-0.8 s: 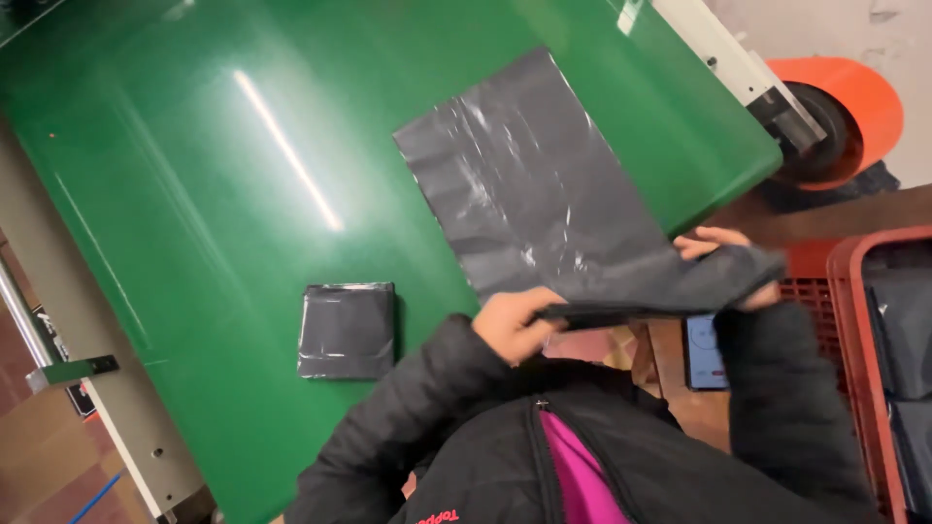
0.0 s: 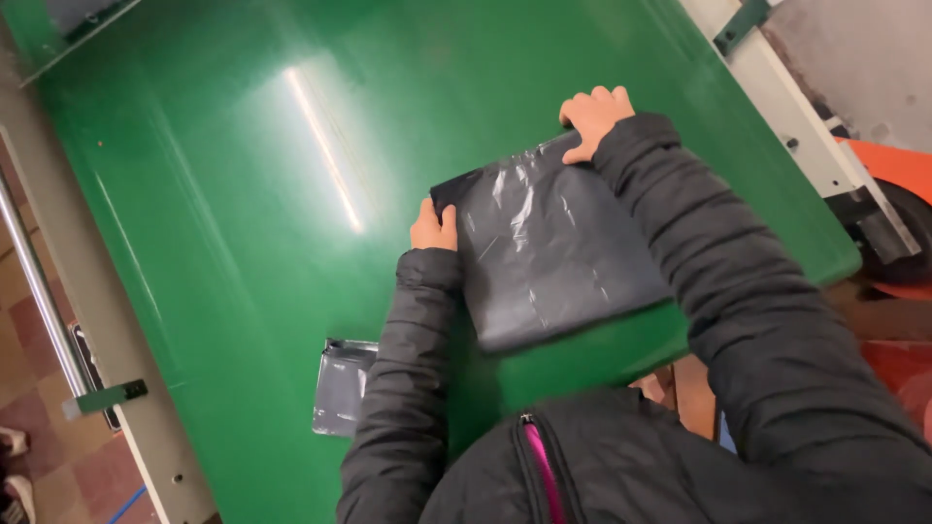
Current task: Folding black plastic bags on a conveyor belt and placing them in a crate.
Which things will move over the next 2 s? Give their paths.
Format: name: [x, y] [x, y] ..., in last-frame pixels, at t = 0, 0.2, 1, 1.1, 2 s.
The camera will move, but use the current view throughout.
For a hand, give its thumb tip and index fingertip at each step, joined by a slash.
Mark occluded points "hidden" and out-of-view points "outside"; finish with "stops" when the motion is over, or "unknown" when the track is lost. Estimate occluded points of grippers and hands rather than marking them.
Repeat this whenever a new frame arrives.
black plastic bag: [553, 245] [547, 237] [603, 275] [611, 276] [656, 280]
left hand: [451, 205]/[439, 203] [501, 226]/[483, 206] [524, 301]/[499, 271] [566, 337]/[531, 296] [618, 263]/[592, 260]
right hand: [565, 154]/[566, 118] [567, 151]/[570, 126] [690, 286]/[678, 278] [691, 288]/[681, 280] [690, 306]/[678, 298]

